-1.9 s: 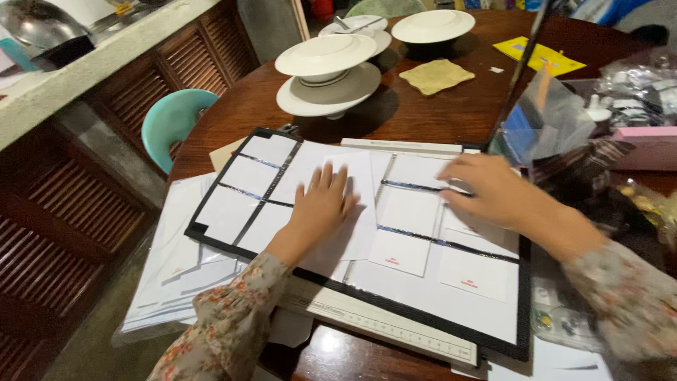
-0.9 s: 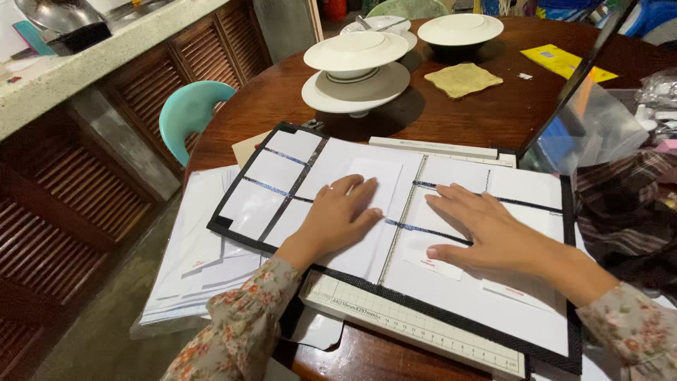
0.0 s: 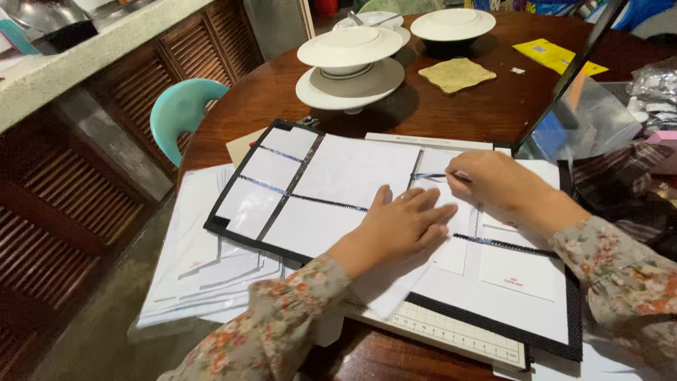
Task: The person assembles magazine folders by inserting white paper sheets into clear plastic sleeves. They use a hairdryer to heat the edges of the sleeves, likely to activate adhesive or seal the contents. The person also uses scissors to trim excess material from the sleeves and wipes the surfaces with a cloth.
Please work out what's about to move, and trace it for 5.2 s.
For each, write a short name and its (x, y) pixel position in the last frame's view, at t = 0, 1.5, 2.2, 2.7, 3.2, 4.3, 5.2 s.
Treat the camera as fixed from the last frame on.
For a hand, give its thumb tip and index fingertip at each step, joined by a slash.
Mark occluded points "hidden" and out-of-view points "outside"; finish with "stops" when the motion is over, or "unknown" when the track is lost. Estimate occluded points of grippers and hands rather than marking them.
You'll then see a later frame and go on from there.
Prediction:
black-edged folder with clear sleeves: (386, 228) (393, 222) (395, 218) (393, 214) (391, 215) (409, 215) (405, 219)
narrow white paper sheet: (407, 252) (437, 227) (444, 226) (446, 210) (444, 207) (463, 184) (463, 184)
dark plaid cloth: (613, 190) (613, 190) (613, 190) (613, 190) (613, 190) (602, 72) (429, 195)
left hand: (444, 231)/(454, 208) (464, 238)/(466, 209) (474, 228)/(473, 203) (472, 219)/(472, 196) (475, 227)/(475, 197) (477, 161)/(463, 79) (426, 228)/(449, 199)
right hand: (454, 184)/(460, 186) (495, 224)/(497, 174) (498, 222)/(499, 177) (497, 219)/(503, 180) (497, 220)/(500, 169) (601, 121)/(593, 87) (552, 268)/(565, 228)

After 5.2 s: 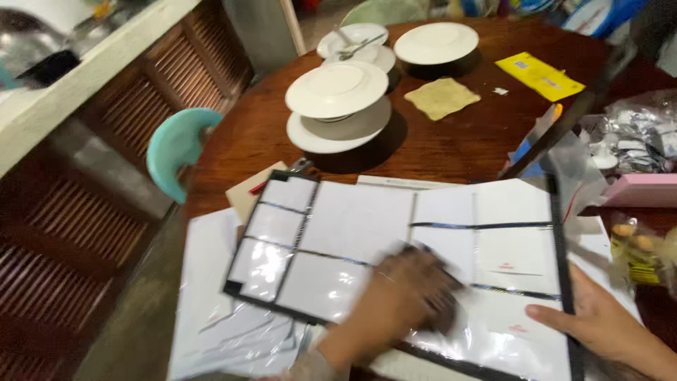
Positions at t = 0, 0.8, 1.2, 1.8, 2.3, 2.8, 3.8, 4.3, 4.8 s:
black-edged folder with clear sleeves: (402, 265) (414, 277) (412, 272) (412, 271) (436, 290) (419, 275) (387, 227) stops
dark plaid cloth: (423, 286) (335, 300) (348, 309) (409, 217) (386, 230) (354, 259) (326, 238) stops
left hand: (423, 307)/(440, 279) (317, 300)/(313, 276) (350, 353)/(364, 306) (431, 258)/(434, 228) (410, 251)/(406, 229) (371, 287)/(365, 261) outside unknown
right hand: (531, 312)/(541, 269) (392, 299)/(383, 250) (402, 287)/(393, 260) (406, 283)/(401, 251) (441, 324)/(460, 242) (437, 311)/(454, 224) outside outside unknown

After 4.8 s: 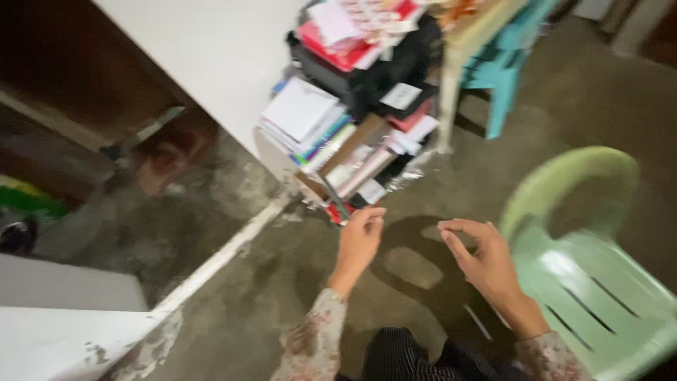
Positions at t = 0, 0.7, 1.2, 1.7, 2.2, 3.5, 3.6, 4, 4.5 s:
large glossy white sheet: (299, 110) (299, 110) (264, 108) outside outside hidden outside outside outside
light green plastic chair: (582, 265) (582, 265) (582, 265) (548, 234) (639, 240) outside stops
left hand: (381, 219)/(383, 211) (305, 192)/(303, 181) (311, 177)/(312, 170) (380, 92)/(400, 89) (516, 76)/(546, 71) outside outside outside outside
right hand: (447, 237)/(444, 230) (318, 198)/(321, 193) (402, 186)/(403, 185) (524, 223)/(519, 207) (621, 256)/(607, 249) outside outside outside outside

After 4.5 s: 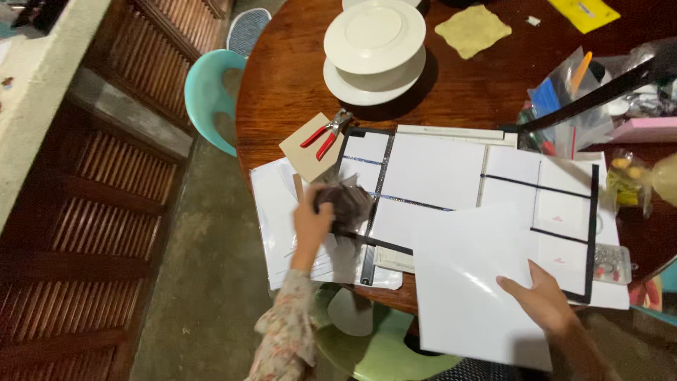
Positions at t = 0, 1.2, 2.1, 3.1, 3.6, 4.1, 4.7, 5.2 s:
black-edged folder with clear sleeves: (460, 206) (460, 206) (460, 206) (480, 201) (481, 193) (481, 197) (462, 188) (464, 189)
dark plaid cloth: (343, 205) (383, 175) (315, 182) stops
large glossy white sheet: (478, 284) (414, 269) (404, 266) (415, 259) (403, 243) (430, 248) (428, 222) (433, 203)
left hand: (326, 201)/(324, 193) (392, 180)/(389, 175) (418, 271)/(398, 227) (464, 261)/(450, 223) (448, 221)/(419, 195) (462, 220)/(443, 192) (454, 216)/(443, 187) (460, 183)/(455, 160)
right hand: (496, 279)/(520, 264) (443, 273)/(443, 228) (418, 282)/(416, 286) (460, 198)/(464, 195) (464, 194)/(467, 191) (460, 199)/(455, 193) (440, 206)/(422, 184) (448, 210)/(425, 184)

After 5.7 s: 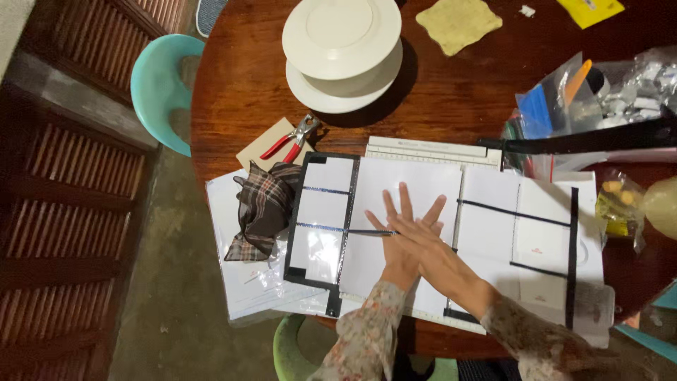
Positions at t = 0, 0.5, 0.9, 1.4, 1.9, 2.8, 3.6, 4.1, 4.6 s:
black-edged folder with clear sleeves: (432, 238) (434, 235) (432, 235) (441, 240) (446, 232) (437, 223) (470, 219) (494, 226) (503, 205)
large glossy white sheet: (402, 235) (407, 229) (407, 229) (403, 232) (475, 216) stops
light green plastic chair: (333, 352) (333, 352) (333, 352) (333, 352) (333, 352) (299, 350) (285, 327) stops
left hand: (440, 219)/(440, 192) (446, 216)/(448, 190) (451, 225)/(452, 196) (444, 232)/(435, 201) (429, 338)/(441, 309) (260, 341)/(261, 340) (390, 282)/(383, 253) (429, 290)/(423, 259) (281, 315)/(280, 305)
right hand: (422, 256)/(387, 227) (417, 256)/(386, 228) (422, 257)/(384, 223) (432, 203)/(432, 177) (422, 220)/(425, 185) (564, 336)/(583, 326) (659, 302)/(652, 288) (658, 276)/(661, 273) (501, 271)/(507, 245)

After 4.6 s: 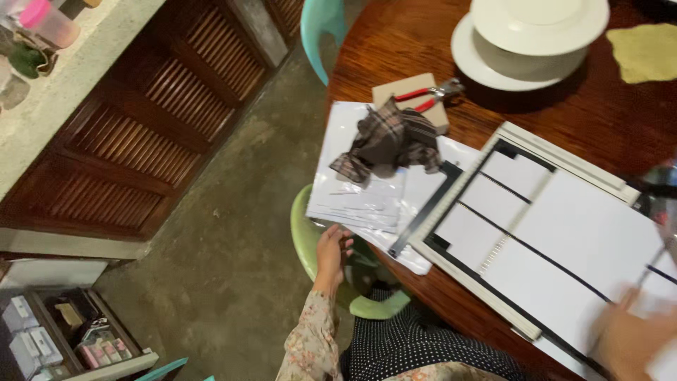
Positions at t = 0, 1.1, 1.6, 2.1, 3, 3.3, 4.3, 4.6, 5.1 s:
black-edged folder with clear sleeves: (587, 265) (587, 265) (587, 265) (587, 265) (587, 265) (587, 265) (580, 264) (572, 281) (436, 189)
left hand: (338, 233)/(338, 225) (332, 206)/(337, 192) (358, 180)/(356, 162) (356, 178)/(355, 158) (370, 182)/(378, 164) (368, 176)/(369, 172) (472, 216)/(462, 188) (486, 231)/(473, 234) (378, 143)/(378, 130)
right hand: (585, 289)/(605, 270) (359, 221)/(361, 173) (364, 188)/(357, 166) (360, 186)/(357, 168) (358, 223)/(356, 200) (368, 226)/(366, 197) outside outside (609, 297)/(598, 295)

